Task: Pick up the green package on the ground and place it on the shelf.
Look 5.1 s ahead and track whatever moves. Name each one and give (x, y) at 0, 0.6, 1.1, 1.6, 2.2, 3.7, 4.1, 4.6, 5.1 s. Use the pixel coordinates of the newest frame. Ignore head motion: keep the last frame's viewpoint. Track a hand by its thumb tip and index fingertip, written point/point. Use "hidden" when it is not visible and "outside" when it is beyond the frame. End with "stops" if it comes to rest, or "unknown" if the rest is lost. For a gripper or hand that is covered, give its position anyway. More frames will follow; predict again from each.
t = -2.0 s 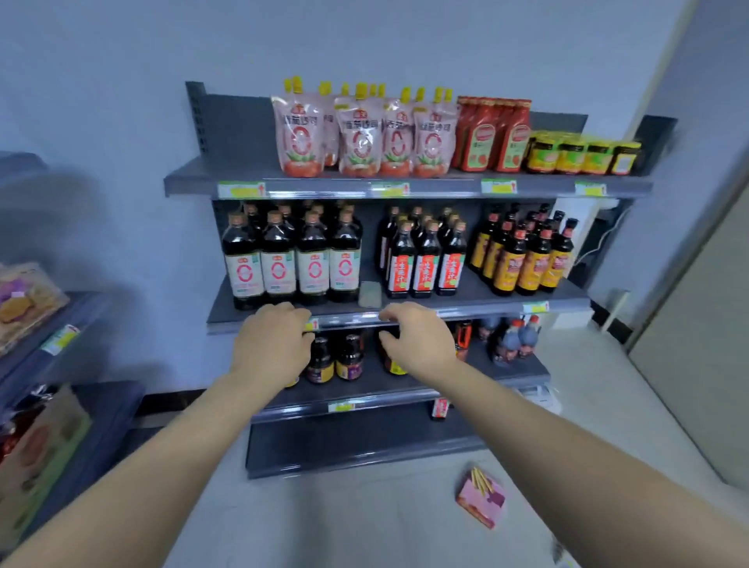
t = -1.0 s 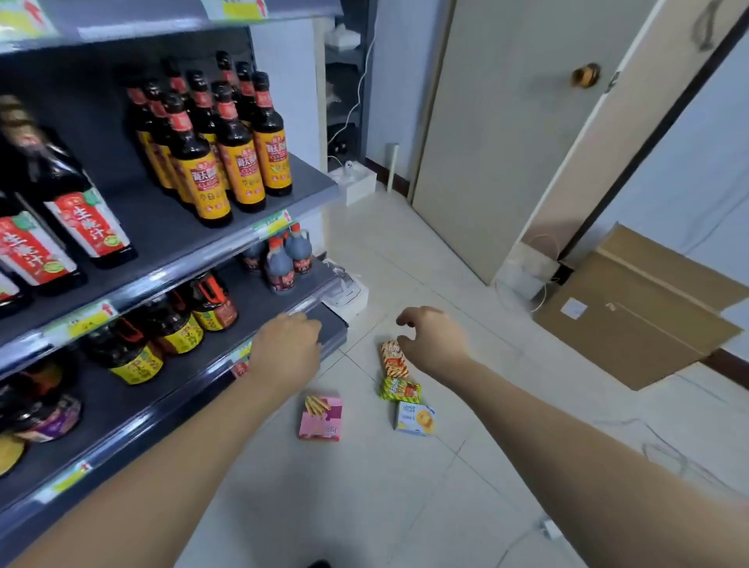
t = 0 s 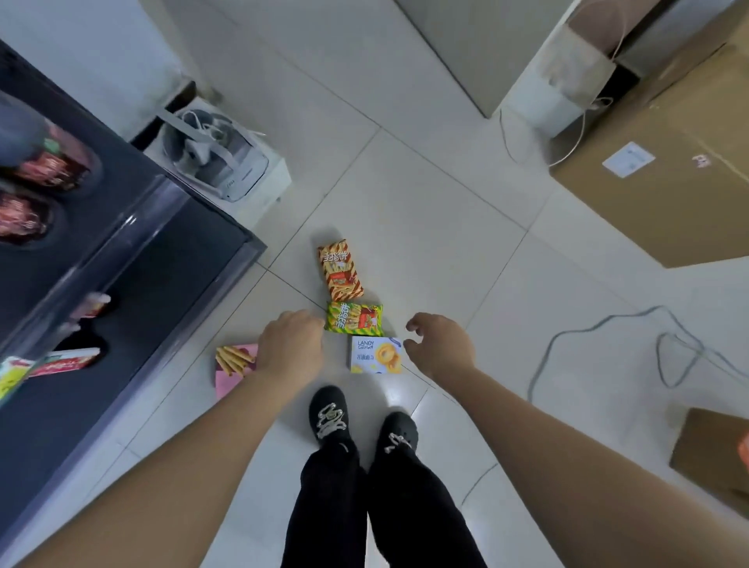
green striped biscuit package: (353, 319) (353, 319) (355, 316) (316, 285) outside hidden hidden hidden hidden
left hand: (314, 330)/(313, 330) (330, 325)/(330, 318) (336, 321)/(332, 309) (282, 303)/(277, 287) outside unknown
right hand: (413, 337)/(407, 323) (383, 329)/(385, 329) (375, 312)/(377, 322) (352, 264)/(363, 286) outside unknown

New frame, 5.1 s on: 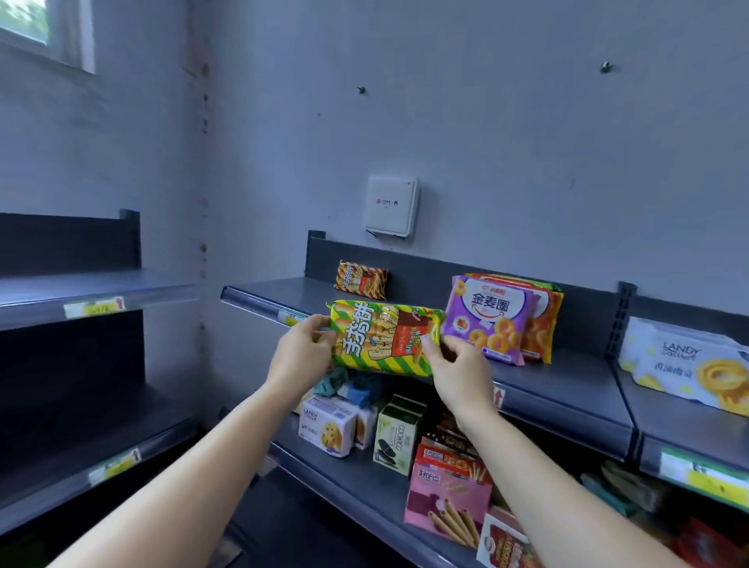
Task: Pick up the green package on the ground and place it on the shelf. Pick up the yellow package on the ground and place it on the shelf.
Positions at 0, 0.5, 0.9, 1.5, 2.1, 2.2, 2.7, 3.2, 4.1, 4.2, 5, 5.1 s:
green striped biscuit package: (385, 337) (371, 305) (372, 302) (383, 307) (378, 295) (378, 295) (378, 295) hidden hidden hidden hidden hidden
left hand: (332, 328)/(336, 319) (319, 285)/(327, 278) (323, 277)/(331, 279) (329, 280)/(335, 285) (357, 274)/(359, 273) (370, 277)/(373, 277) (487, 353)/(493, 348) outside unknown
right hand: (423, 330)/(427, 339) (377, 287)/(384, 294) (368, 287)/(374, 289) (371, 286)/(375, 286) (388, 289)/(392, 291) (398, 289)/(403, 292) (557, 406)/(573, 405) unknown

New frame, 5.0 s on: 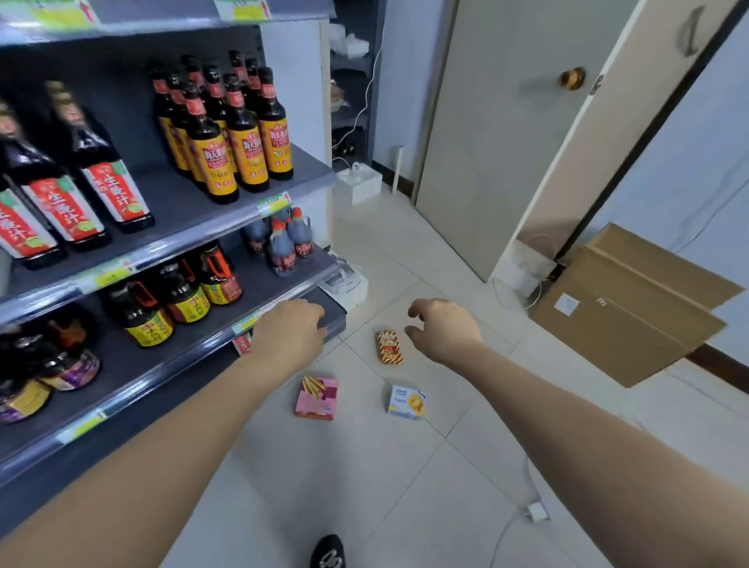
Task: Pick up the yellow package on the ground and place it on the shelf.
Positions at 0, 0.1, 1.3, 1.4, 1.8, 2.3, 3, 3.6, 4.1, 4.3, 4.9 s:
yellow and red striped biscuit package: (389, 347) (389, 347) (389, 347) (389, 347) (390, 346) (392, 350) (374, 281) (265, 286) outside outside hidden
left hand: (323, 322)/(315, 315) (339, 304)/(334, 297) (377, 299)/(375, 300) (377, 307)/(375, 309) (383, 339)/(381, 333) (380, 334)/(379, 337) (354, 274)/(357, 282) (236, 305)/(245, 314) outside outside unknown
right hand: (409, 322)/(411, 309) (415, 308)/(417, 296) (413, 318)/(415, 318) (410, 327)/(412, 329) (395, 355)/(396, 363) (403, 349)/(400, 354) (392, 265)/(389, 272) (284, 253)/(295, 263) outside/(12, 450) outside unknown

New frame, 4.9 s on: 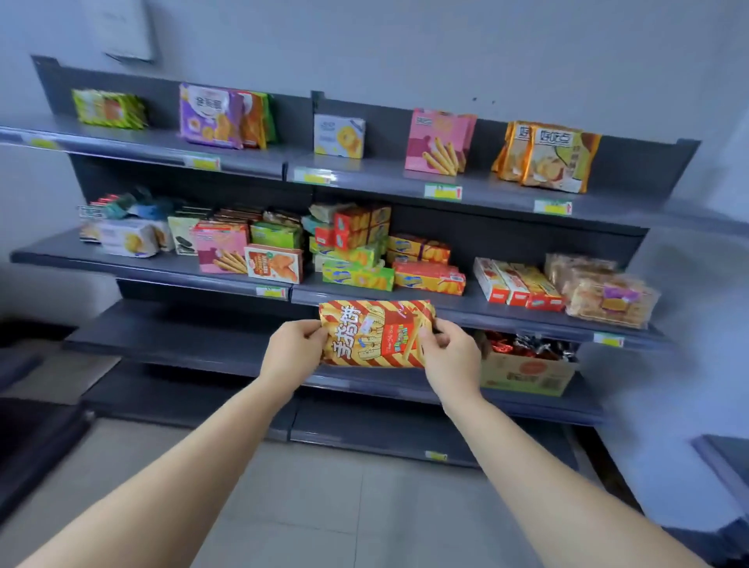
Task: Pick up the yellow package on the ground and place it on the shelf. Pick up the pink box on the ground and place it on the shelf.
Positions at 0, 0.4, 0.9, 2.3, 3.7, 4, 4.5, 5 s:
yellow and red striped biscuit package: (376, 334) (246, 246) (126, 176) (60, 101) (34, 89) (34, 89) hidden hidden
left hand: (323, 325)/(329, 345) (199, 244)/(212, 252) (78, 174)/(96, 181) (31, 97)/(40, 103) (92, 97)/(96, 88) (125, 107)/(135, 102) (189, 143)/(203, 138) (256, 231)/(271, 230)
right hand: (426, 320)/(425, 318) (298, 236)/(307, 235) (181, 171)/(188, 173) (93, 105)/(106, 107) (125, 110)/(135, 104) (144, 116)/(155, 110) (207, 158)/(225, 148) (266, 283)/(298, 269)

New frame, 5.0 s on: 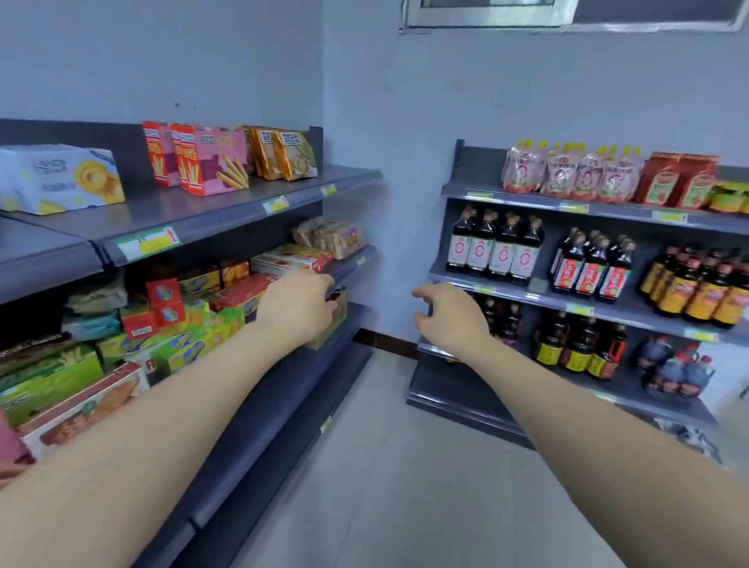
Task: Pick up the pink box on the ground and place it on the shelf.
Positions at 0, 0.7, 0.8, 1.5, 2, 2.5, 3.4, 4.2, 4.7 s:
pink wafer roll box: hidden (601, 508) (601, 508) (601, 508) (601, 508) (601, 508) (600, 516) (617, 463) (613, 400)
left hand: (333, 300)/(326, 293) (538, 330)/(537, 324) (559, 340)/(554, 338) (652, 392)/(645, 393) (664, 419)/(660, 423) (633, 467)/(627, 465) (591, 509)/(576, 502) (605, 455)/(604, 450) (601, 395)/(598, 387)
right hand: (421, 313)/(412, 291) (619, 365)/(614, 351) (646, 379)/(640, 367) (740, 435)/(735, 428) (737, 458)/(731, 454) (682, 495)/(679, 494) (624, 520)/(635, 527) (644, 465)/(638, 462) (641, 397)/(633, 395)

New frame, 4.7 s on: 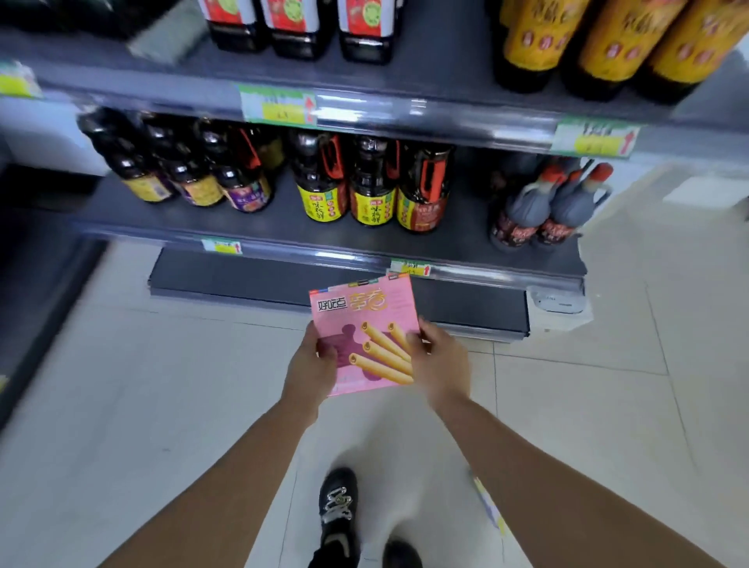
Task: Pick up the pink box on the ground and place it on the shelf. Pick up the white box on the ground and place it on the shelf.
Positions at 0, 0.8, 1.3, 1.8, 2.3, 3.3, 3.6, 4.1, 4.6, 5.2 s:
pink wafer roll box: (369, 335) outside hidden hidden hidden hidden hidden hidden hidden hidden
left hand: (326, 349)/(333, 321) outside unknown
right hand: (413, 333)/(404, 323) outside unknown

